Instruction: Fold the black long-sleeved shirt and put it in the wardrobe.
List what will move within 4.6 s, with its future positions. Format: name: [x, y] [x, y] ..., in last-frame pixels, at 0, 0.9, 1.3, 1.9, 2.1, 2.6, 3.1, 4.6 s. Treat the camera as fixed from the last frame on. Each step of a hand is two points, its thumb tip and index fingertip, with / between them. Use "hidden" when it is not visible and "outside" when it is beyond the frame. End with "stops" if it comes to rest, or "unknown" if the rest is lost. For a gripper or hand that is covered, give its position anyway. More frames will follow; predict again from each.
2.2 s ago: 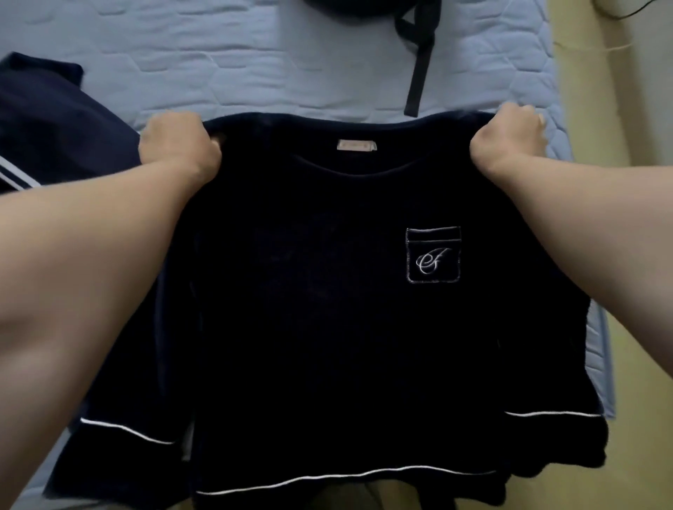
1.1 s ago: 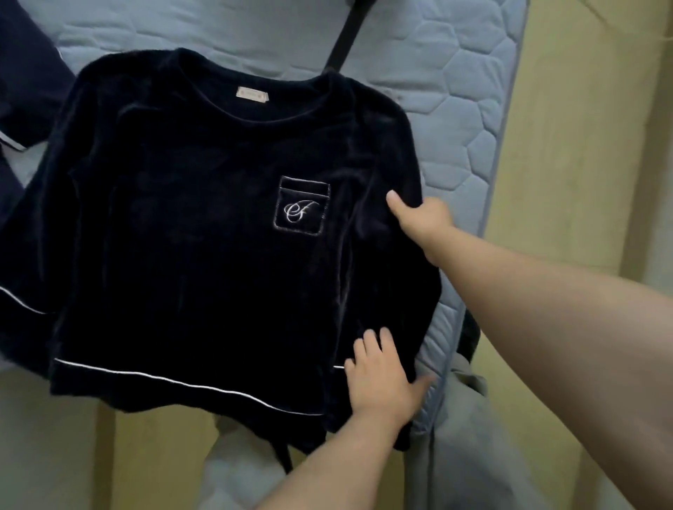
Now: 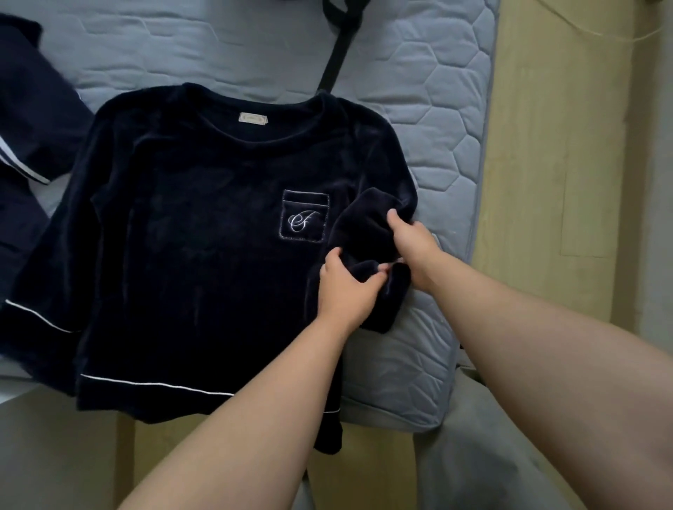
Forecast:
black long-sleeved velvet shirt: [219, 258] [219, 268] [223, 266] [219, 267] [214, 268] [216, 247] [226, 249] [236, 250]
left hand: [382, 271]/[343, 251] [169, 264]/[191, 285] [91, 265]/[92, 241] [178, 282]/[181, 290] [284, 264]/[288, 267] [346, 225]/[343, 237] [383, 233]/[383, 238] [208, 201]/[188, 193]
right hand: [388, 207]/[396, 226] [296, 243]/[297, 210] [314, 232]/[299, 188] [318, 230]/[312, 189] [345, 174]/[332, 142] [353, 118]/[356, 124] [385, 127]/[374, 122] [335, 139]/[344, 127]

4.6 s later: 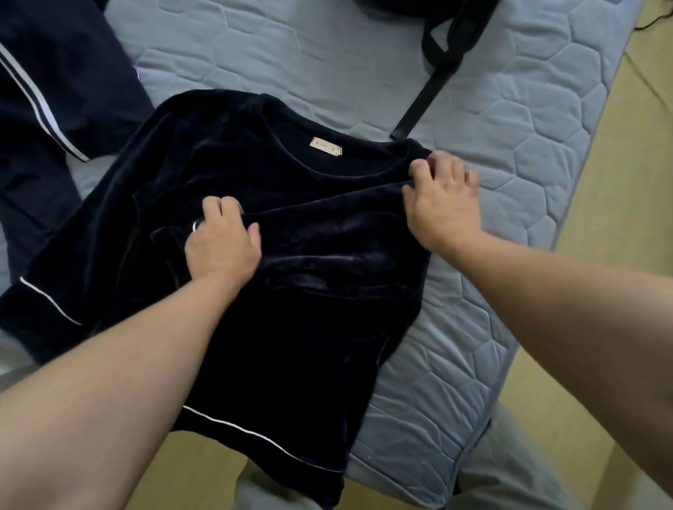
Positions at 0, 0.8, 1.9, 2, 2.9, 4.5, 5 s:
black long-sleeved velvet shirt: [273, 284] [269, 284] [271, 279] [271, 279] [271, 279] [230, 289] [208, 285]
left hand: [257, 227]/[237, 214] [184, 289]/[182, 286] [191, 246]/[154, 224] [232, 249]/[203, 216] [236, 245]/[209, 223] outside [72, 210]/[57, 172]
right hand: [406, 191]/[418, 179] [387, 316]/[375, 309] [337, 234]/[354, 208] [346, 231]/[368, 199] [379, 210]/[414, 189] [98, 185]/[105, 161] [81, 137]/[85, 178]

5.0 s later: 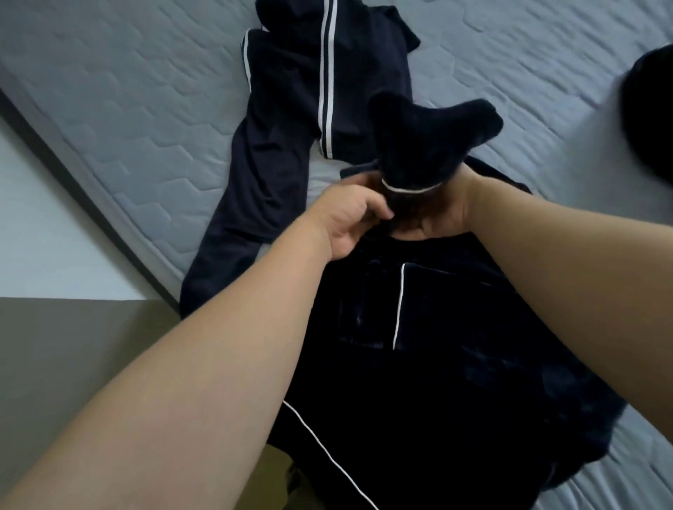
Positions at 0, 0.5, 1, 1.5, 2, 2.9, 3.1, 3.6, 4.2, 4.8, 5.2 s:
black long-sleeved velvet shirt: [447, 336] [486, 354] [471, 356] [455, 356] [453, 351] [446, 338] [457, 345] [458, 352] [461, 356] [446, 350] [439, 346]
left hand: [386, 216]/[403, 183] [410, 223]/[422, 225] [396, 232]/[399, 230] [394, 240]/[386, 233] [441, 306]/[429, 268] [493, 391]/[488, 344] [470, 343]/[457, 299] [421, 272]/[405, 237] [480, 217]/[461, 177] [470, 172]/[459, 159] [444, 181]/[450, 158]
right hand: [409, 158]/[380, 187] [508, 272]/[520, 268] [525, 356]/[498, 337] [551, 436]/[536, 427] [549, 449]/[532, 439] [534, 458]/[575, 478] [529, 444]/[547, 432] [483, 420]/[490, 405] [534, 370]/[543, 366] [659, 328]/outside [652, 317]/[664, 315]

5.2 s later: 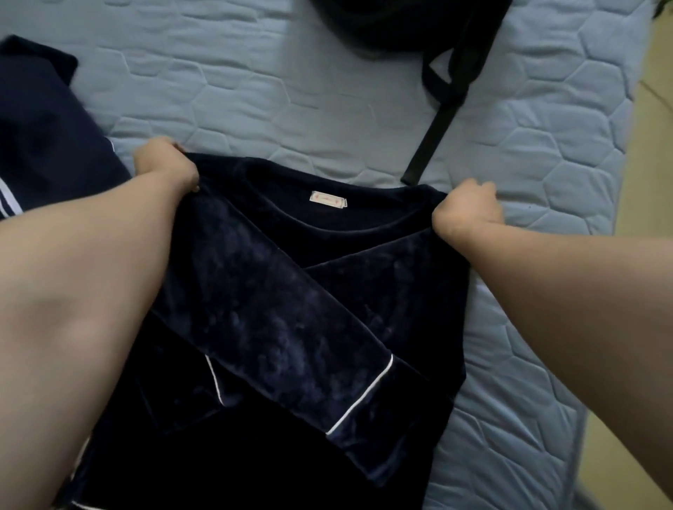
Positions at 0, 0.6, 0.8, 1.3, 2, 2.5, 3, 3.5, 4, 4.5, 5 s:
black long-sleeved velvet shirt: [289, 358] [284, 365] [279, 343] [250, 438] [242, 461] [246, 447] [264, 471] [280, 468] [300, 368] [297, 443] [297, 457]
left hand: [194, 194]/[188, 165] [209, 138]/[202, 150] [162, 94]/[161, 116] [66, 282]/[55, 276] outside outside/[99, 509] [166, 386]/[195, 336] [158, 391]/[185, 372] [175, 313]/[190, 290] [148, 502]/[162, 450] [214, 481]/[202, 462]
right hand: [451, 207]/[466, 195] [462, 182]/[466, 181] [485, 142]/[484, 144] [422, 396]/[437, 371] outside outside [337, 437]/[340, 363] [376, 443]/[378, 393] [420, 304]/[413, 259] [475, 491]/[438, 433] [388, 491]/[415, 489]

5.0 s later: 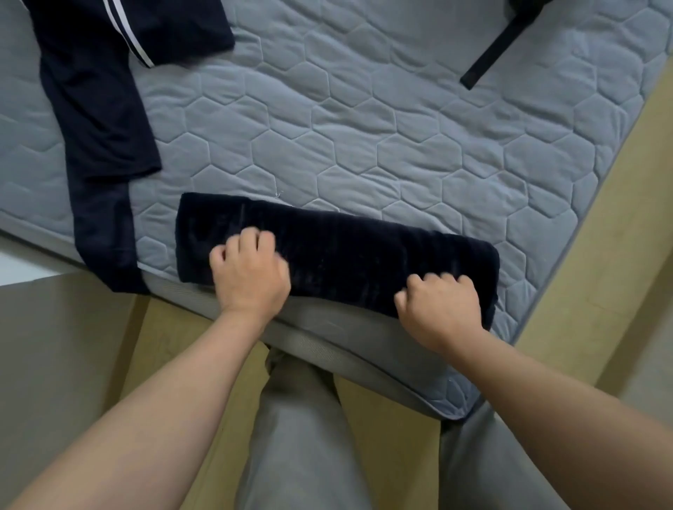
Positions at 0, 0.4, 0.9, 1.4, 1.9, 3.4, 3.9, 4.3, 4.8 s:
black long-sleeved velvet shirt: [339, 259] [340, 254] [342, 253] [345, 253] [346, 258] [320, 255] [281, 255] [287, 263] [306, 261]
left hand: [277, 259]/[268, 247] [328, 260]/[321, 221] [220, 217]/[227, 192] [230, 207]/[230, 229] [237, 208]/[195, 181] [326, 272]/[339, 264] [200, 244]/[243, 241] [231, 258]/[241, 254] [242, 250]/[248, 255]
right hand: [402, 287]/[418, 296] [357, 248]/[370, 217] [430, 234]/[438, 226] [459, 213]/[462, 242] [487, 226]/[467, 246] [295, 238]/[329, 213] [202, 238]/[220, 245] [315, 204]/[342, 186] [342, 212]/[373, 208]

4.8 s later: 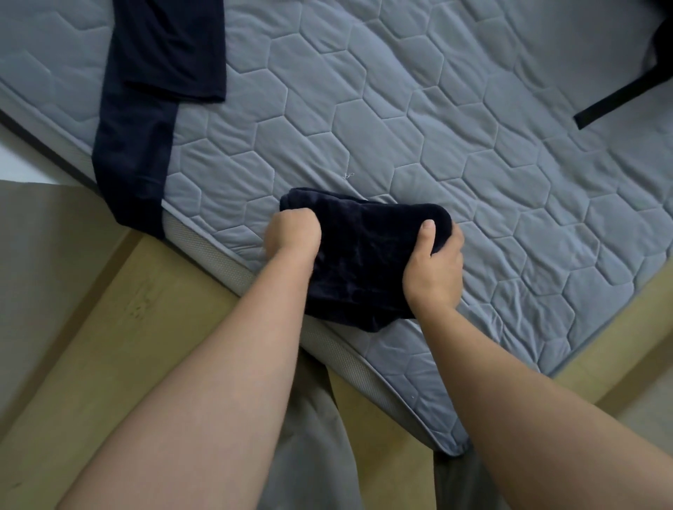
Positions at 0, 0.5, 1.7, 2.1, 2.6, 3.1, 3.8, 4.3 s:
black long-sleeved velvet shirt: [363, 258] [369, 252] [412, 266] hidden hidden hidden hidden hidden
left hand: [293, 224]/[292, 229] [313, 195]/[297, 216] [349, 163]/[332, 239] unknown
right hand: [431, 219]/[452, 223] [442, 217]/[453, 229] [515, 203]/[508, 213] unknown

